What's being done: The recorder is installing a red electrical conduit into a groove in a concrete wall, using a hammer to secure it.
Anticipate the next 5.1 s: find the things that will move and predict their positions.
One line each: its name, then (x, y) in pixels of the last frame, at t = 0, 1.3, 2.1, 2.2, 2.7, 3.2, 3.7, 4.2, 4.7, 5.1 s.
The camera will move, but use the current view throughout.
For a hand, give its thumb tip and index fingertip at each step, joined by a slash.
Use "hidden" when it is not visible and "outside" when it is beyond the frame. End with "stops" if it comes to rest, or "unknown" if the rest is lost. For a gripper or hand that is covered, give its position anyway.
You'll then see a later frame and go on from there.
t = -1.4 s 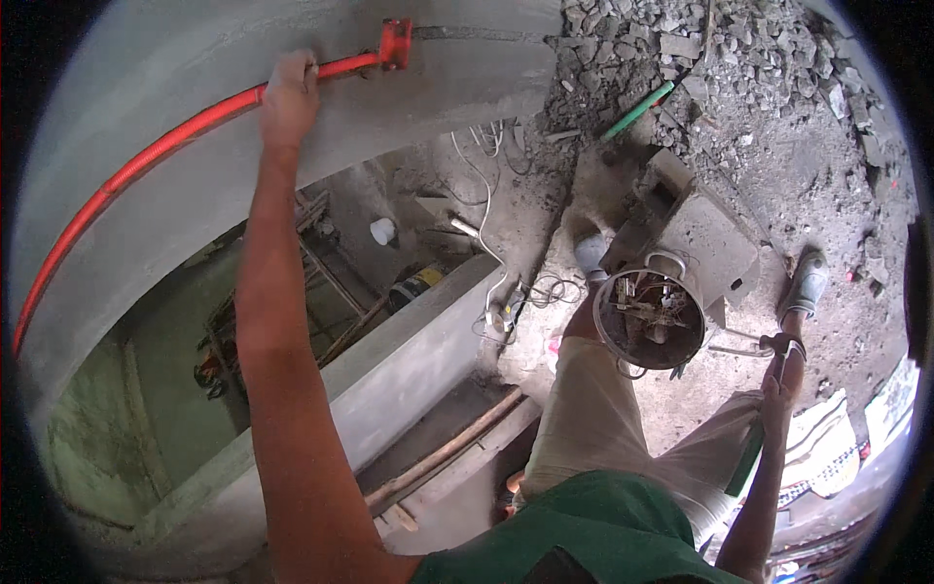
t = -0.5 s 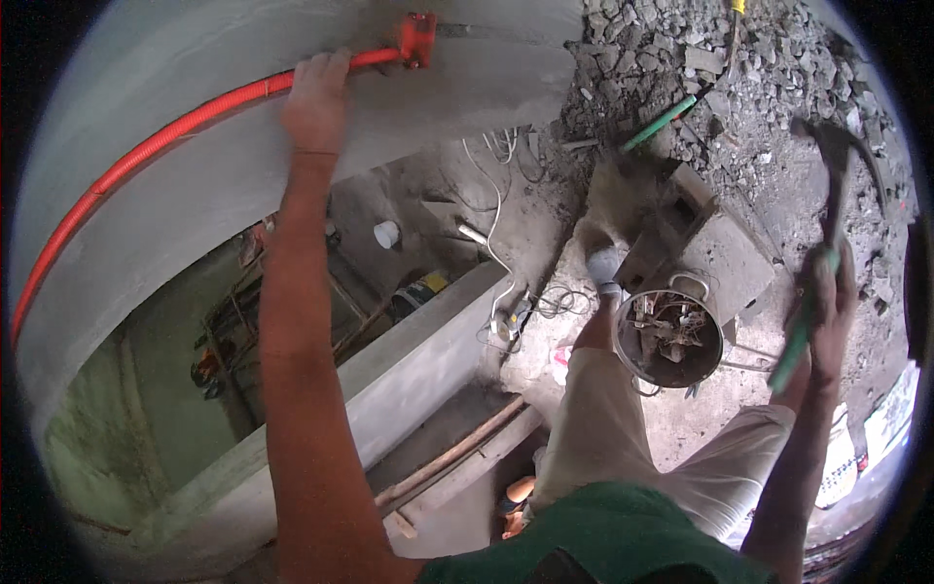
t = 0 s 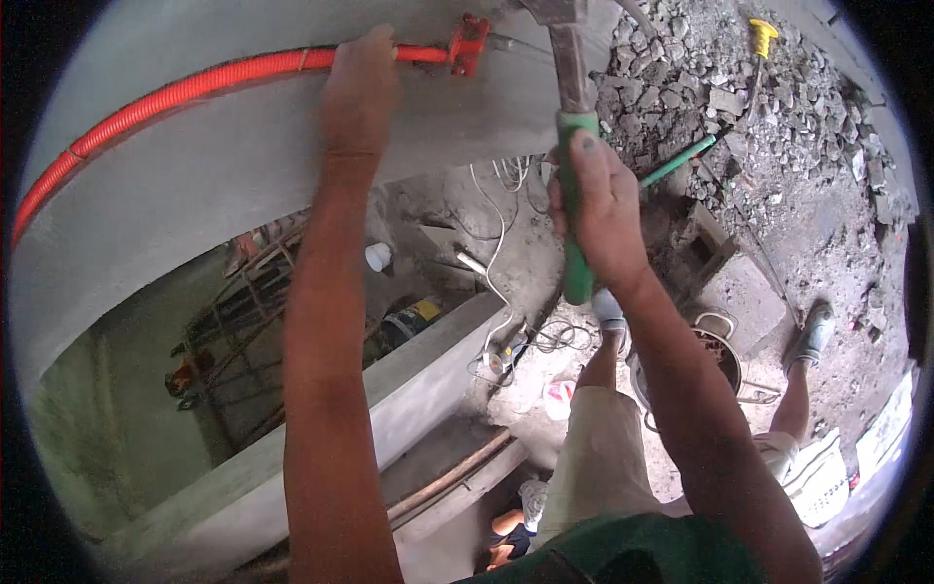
claw hammer with green handle: (578, 131) (532, 132) (496, 123) (514, 127) (535, 128) (490, 128) (512, 132) (682, 190) (708, 227) (570, 154)
left hand: (392, 48)/(381, 29) (402, 49)/(394, 30) (408, 43)/(393, 21) (408, 44)/(392, 24) (408, 44)/(393, 19) (409, 40)/(393, 14) (406, 42)/(391, 17) (402, 53)/(390, 28) (375, 73)/(367, 49) (410, 50)/(394, 39)
right hand: (582, 136)/(559, 166) (517, 133)/(514, 169) (484, 128)/(485, 171) (504, 132)/(505, 174) (517, 140)/(509, 172) (479, 127)/(498, 150) (495, 129)/(492, 167) (689, 194)/(660, 225) (721, 235)/(696, 262) (568, 161)/(554, 206)

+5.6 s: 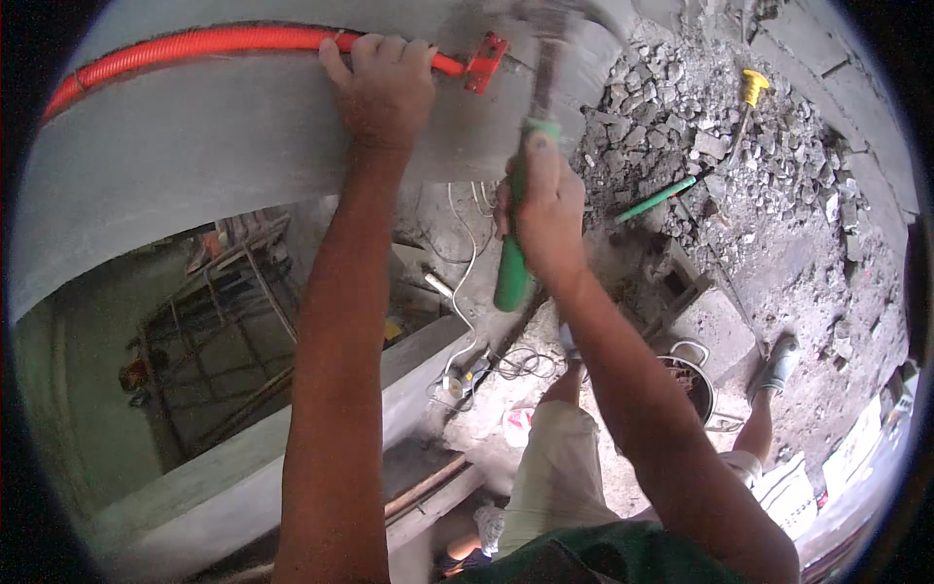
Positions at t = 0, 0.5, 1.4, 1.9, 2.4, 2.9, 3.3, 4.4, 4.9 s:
claw hammer with green handle: (540, 140) (759, 273) (815, 309) stops
left hand: (431, 48)/(417, 47) (448, 123)/(439, 98) (557, 456)/(550, 433) (527, 497)/(518, 494) (348, 507)/(332, 515) (207, 476)/(200, 494) (208, 467)/(200, 487) unknown
right hand: (521, 125)/(498, 170) (761, 288)/(752, 303) (829, 420)/(830, 421) (830, 410)/(831, 416) (827, 421)/(828, 415) (737, 521)/(742, 519) (672, 481)/(684, 474) unknown

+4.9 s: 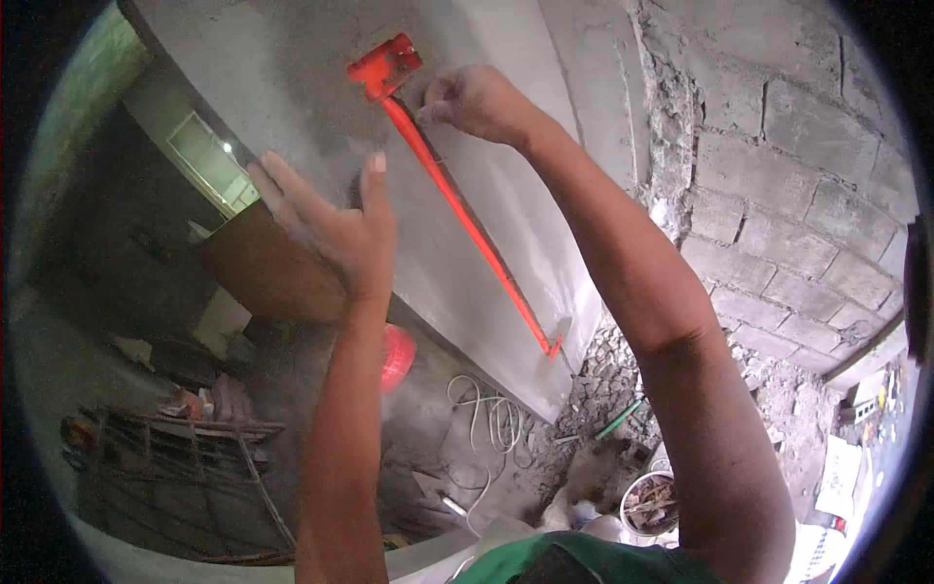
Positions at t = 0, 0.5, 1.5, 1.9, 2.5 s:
left hand: (376, 156)/(263, 149) (389, 163)/(275, 143) (380, 163)/(282, 143) unknown
right hand: (427, 106)/(441, 99) (420, 110)/(434, 95) (504, 140)/(523, 148) (646, 334)/(648, 342) (609, 541)/(610, 537)

